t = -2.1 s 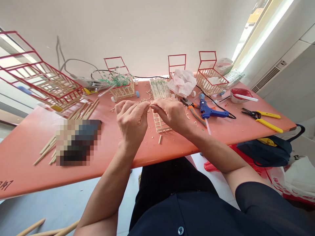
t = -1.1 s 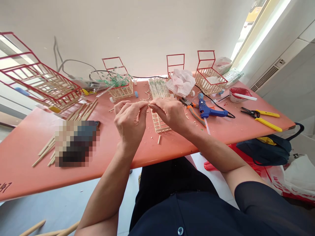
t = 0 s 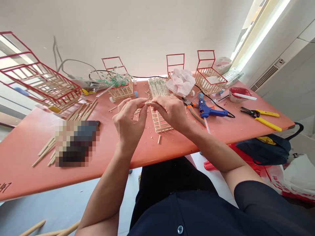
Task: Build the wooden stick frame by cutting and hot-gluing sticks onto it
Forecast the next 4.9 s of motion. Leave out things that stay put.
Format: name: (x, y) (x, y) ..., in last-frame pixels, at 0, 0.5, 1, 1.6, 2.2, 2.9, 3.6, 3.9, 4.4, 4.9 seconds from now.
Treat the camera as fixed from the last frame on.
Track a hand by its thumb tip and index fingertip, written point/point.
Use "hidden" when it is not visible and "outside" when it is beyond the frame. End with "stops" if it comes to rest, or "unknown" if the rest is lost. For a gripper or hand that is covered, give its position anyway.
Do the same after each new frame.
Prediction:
left hand: (147, 105)/(147, 101) (147, 105)/(147, 106) (146, 106)/(148, 107) (146, 105)/(148, 106) (145, 105)/(148, 109) (146, 105)/(147, 111) (145, 106)/(145, 112) (144, 107)/(146, 113) (144, 106)/(146, 112) (144, 104)/(147, 105)
right hand: (147, 102)/(150, 106) (146, 105)/(149, 107) (145, 106)/(149, 108) (145, 105)/(149, 108) (146, 105)/(149, 109) (146, 106)/(147, 110) (148, 107)/(145, 111) (148, 108)/(146, 112) (149, 108)/(146, 111) (153, 97)/(154, 102)

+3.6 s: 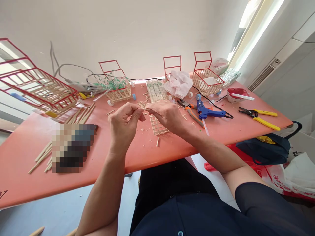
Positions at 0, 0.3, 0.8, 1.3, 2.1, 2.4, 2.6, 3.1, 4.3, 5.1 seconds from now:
thin angled wooden stick piece: (144, 109) (144, 109) (144, 109) (146, 100) (145, 101) (145, 106) stops
left hand: (142, 108)/(142, 115) (141, 110)/(143, 115) (141, 109)/(143, 115) (141, 107)/(144, 107) (140, 105)/(140, 97) (142, 106)/(144, 105) (142, 107)/(144, 109) (142, 107)/(144, 111) stops
right hand: (145, 110)/(143, 114) (145, 110)/(143, 114) (146, 110)/(144, 114) (150, 99)/(151, 105) (147, 102)/(153, 107) (144, 107)/(150, 112) (144, 108)/(149, 112) (144, 108)/(151, 115) (143, 110)/(144, 113) (142, 110)/(145, 113)

